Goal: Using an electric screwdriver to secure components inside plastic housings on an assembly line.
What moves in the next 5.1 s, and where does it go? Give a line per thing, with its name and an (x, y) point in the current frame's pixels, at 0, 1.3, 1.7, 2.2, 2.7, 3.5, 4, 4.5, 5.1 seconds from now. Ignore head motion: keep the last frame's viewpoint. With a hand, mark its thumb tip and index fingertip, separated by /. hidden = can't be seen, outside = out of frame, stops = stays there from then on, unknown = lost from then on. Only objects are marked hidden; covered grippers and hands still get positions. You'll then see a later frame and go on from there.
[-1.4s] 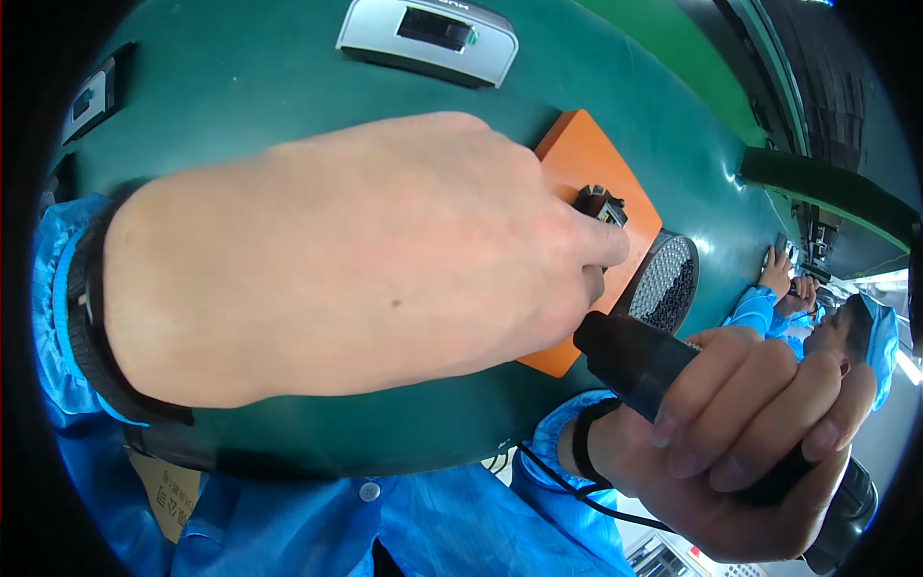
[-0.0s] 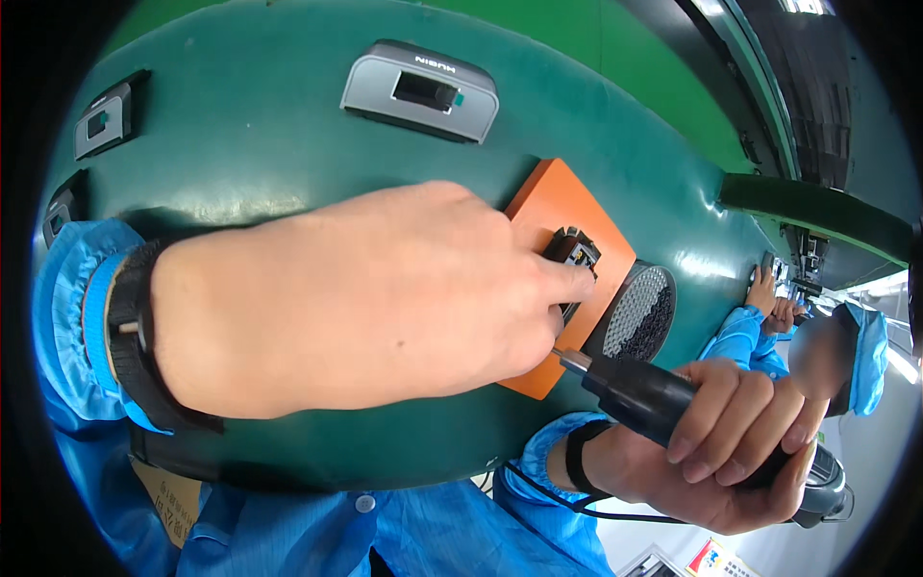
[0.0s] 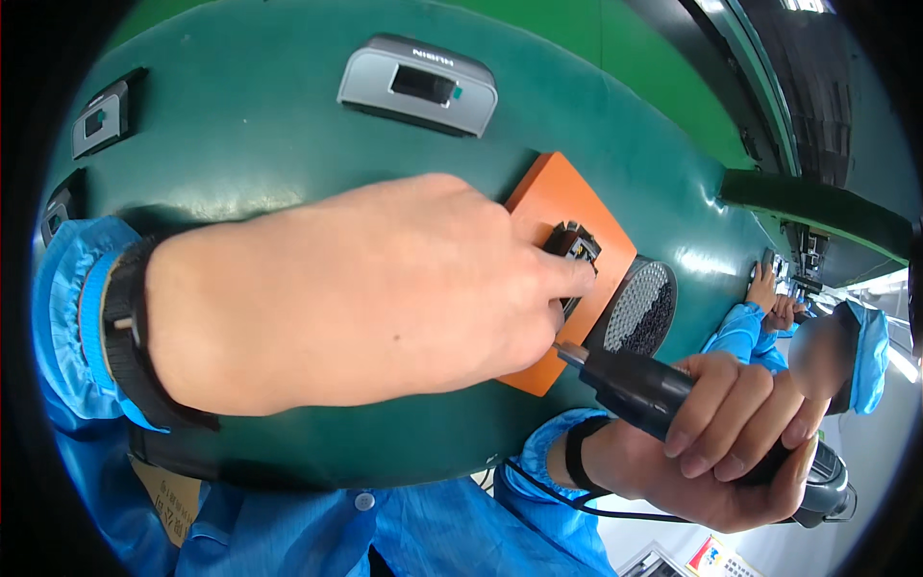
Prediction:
black electric screwdriver: (707, 418) (692, 435) (686, 426) (686, 443) (678, 479) (611, 519) (552, 471) (565, 389) (550, 418)
gray and black plastic housing: (571, 267) (571, 267) (571, 267) (571, 267) (568, 281) (615, 482) (562, 502) (560, 427) outside
left hand: (474, 332)/(477, 301) (468, 339)/(466, 305) (452, 333)/(461, 300) (491, 353)/(493, 318) (458, 356)/(480, 315) (548, 492)/(513, 441) (480, 518)/(419, 428) (525, 426)/(445, 368) outside
right hand: (811, 452)/(788, 444) (795, 487)/(782, 465) (796, 459)/(775, 443) (798, 467)/(776, 449) (764, 476)/(731, 451) (577, 491)/(593, 468) (500, 508)/(529, 438) (512, 422)/(510, 354) (512, 400)/(516, 372)

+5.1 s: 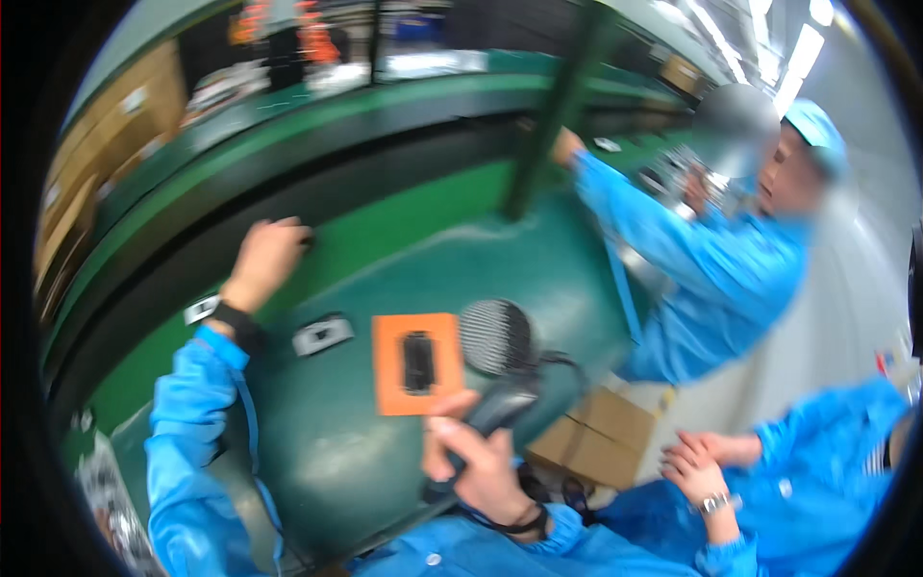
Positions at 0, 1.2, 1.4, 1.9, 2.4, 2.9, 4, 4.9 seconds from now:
black electric screwdriver: (483, 426) (465, 394) (483, 291) (493, 261) (478, 265) (449, 270) (390, 424) (555, 345)
gray and black plastic housing: (304, 238) (390, 224) (407, 221) stops
gray and black plastic housing: (202, 309) (202, 309) (202, 309) (202, 309) (202, 309) (202, 309) (276, 275) (400, 367)
left hand: (299, 248)/(303, 244) (363, 172)/(367, 135) (401, 388)/(396, 391) (490, 491)/(488, 488) (462, 472)/(477, 466) (507, 452)/(484, 380) (265, 288)/(274, 262) (381, 398)/(373, 396)
right hand: (439, 424)/(436, 412) (388, 411)/(395, 371) (499, 231)/(501, 234) (530, 207)/(525, 219) (508, 204)/(501, 217) (483, 202)/(475, 218) (323, 434)/(346, 427) (561, 316)/(570, 315)

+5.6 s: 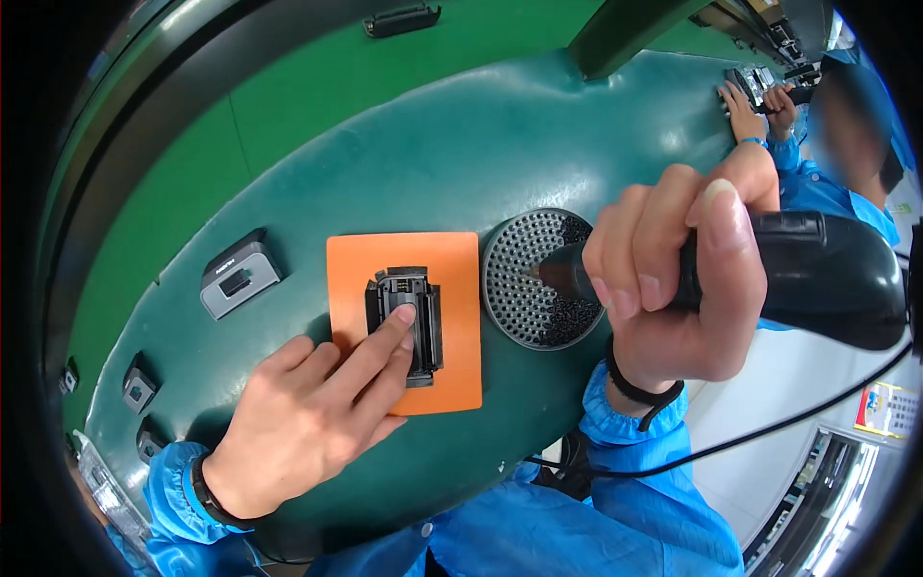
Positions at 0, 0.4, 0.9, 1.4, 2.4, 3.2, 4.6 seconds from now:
black electric screwdriver: (721, 274) (693, 282) (682, 287) (685, 271) (501, 285) (430, 316) (638, 229)
left hand: (382, 421)/(390, 352) (392, 430)/(391, 360) (389, 428)/(390, 361) (377, 416)/(390, 351) (380, 398)/(388, 369) (379, 403)/(388, 373) (402, 423)/(394, 357)
right hand: (738, 183)/(713, 214) (694, 199)/(678, 222) (703, 208)/(684, 235) (686, 196)/(677, 227) (603, 158)/(535, 180) (383, 226)/(414, 235) (725, 159)/(664, 177)

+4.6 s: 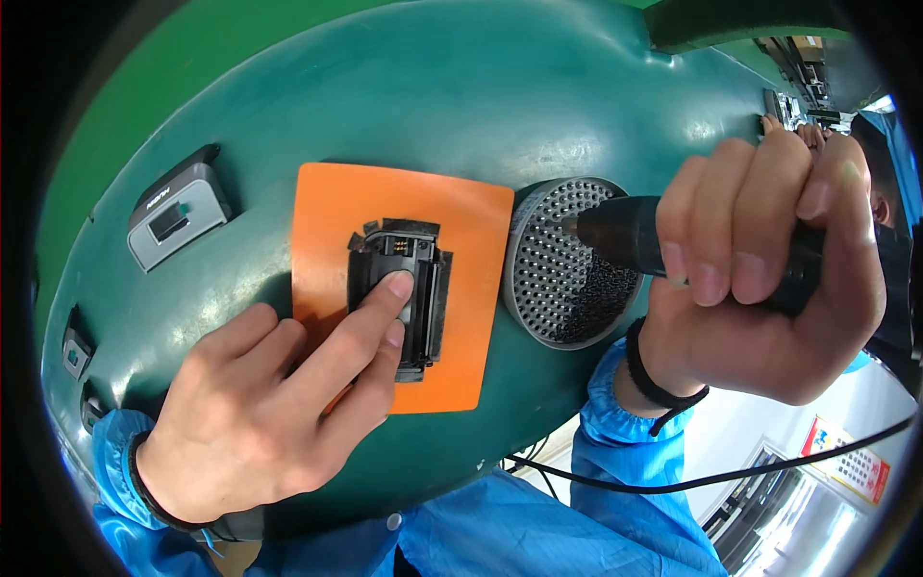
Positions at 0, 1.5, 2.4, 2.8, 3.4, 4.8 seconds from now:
black electric screwdriver: (750, 252) (469, 553) (738, 358) (732, 359) (726, 359) (552, 415)
left hand: (359, 418)/(355, 338) (370, 388)/(372, 324) (365, 426)/(375, 327) (372, 433)/(378, 333) (369, 428)/(377, 330) (346, 389)/(362, 354)
right hand: (866, 215)/(818, 208) outside (852, 342)/(813, 331) (842, 342)/(808, 329) (844, 340)/(804, 342) unknown

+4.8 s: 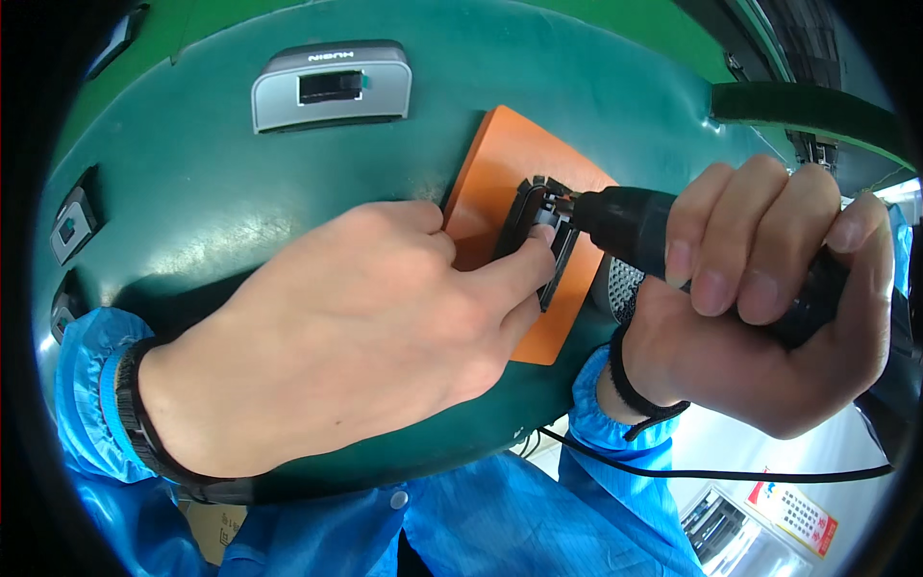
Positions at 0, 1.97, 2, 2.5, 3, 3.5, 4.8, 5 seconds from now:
black electric screwdriver: (750, 263) (737, 362) (726, 355) (655, 364) (641, 385) (630, 379) (738, 302) (769, 325)
gray and black plastic housing: (539, 238) (539, 238) (539, 238) (539, 238) (539, 238) (539, 238) (531, 55) outside
left hand: (432, 318)/(464, 284) (419, 351)/(530, 268) (426, 353)/(542, 266) (427, 323)/(516, 259) (411, 319)/(492, 250) (423, 323)/(498, 258) (482, 108)/(485, 52) outside
right hand: (879, 277)/(830, 259) (859, 401)/(841, 377) (847, 401)/(826, 376) (781, 397)/(749, 370) (769, 378)/(732, 364) (756, 398)/(721, 388) (794, 263)/(782, 282) (808, 286)/(784, 302)

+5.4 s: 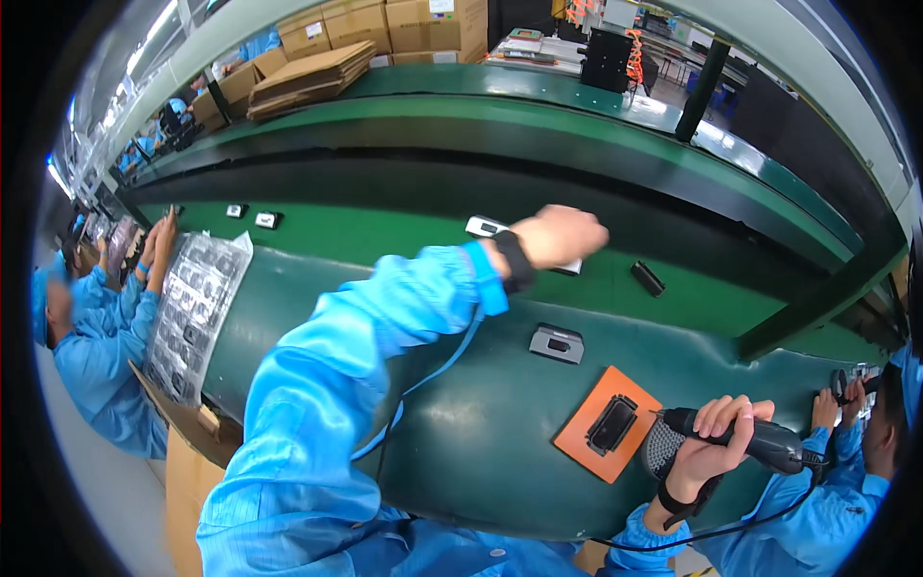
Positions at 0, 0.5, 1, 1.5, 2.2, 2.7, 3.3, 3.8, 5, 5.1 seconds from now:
black electric screwdriver: (736, 433) (728, 427) (704, 430) (735, 444) (746, 430) (705, 418) (730, 422) (677, 402) (688, 461) (684, 459)
gray and black plastic housing: (486, 228) (502, 239) (504, 261) (579, 402) (591, 433) stops
left hand: (576, 249)/(583, 244) (500, 251)/(512, 236) (506, 265)/(515, 254) (542, 404)/(543, 402) (542, 473)/(582, 432) (535, 461)/(576, 429) (534, 457)/(571, 435) (549, 447)/(566, 438) (571, 472)/(591, 443) (576, 473)/(594, 444)
right hand: (751, 406)/(742, 419) (742, 392)/(735, 409) (753, 407)/(752, 411) (755, 420)/(748, 425) (785, 404)/(767, 413) (745, 398)/(714, 387) (791, 396)/(758, 396) (722, 379)/(687, 379) (760, 427)/(737, 428) (757, 420)/(730, 421)

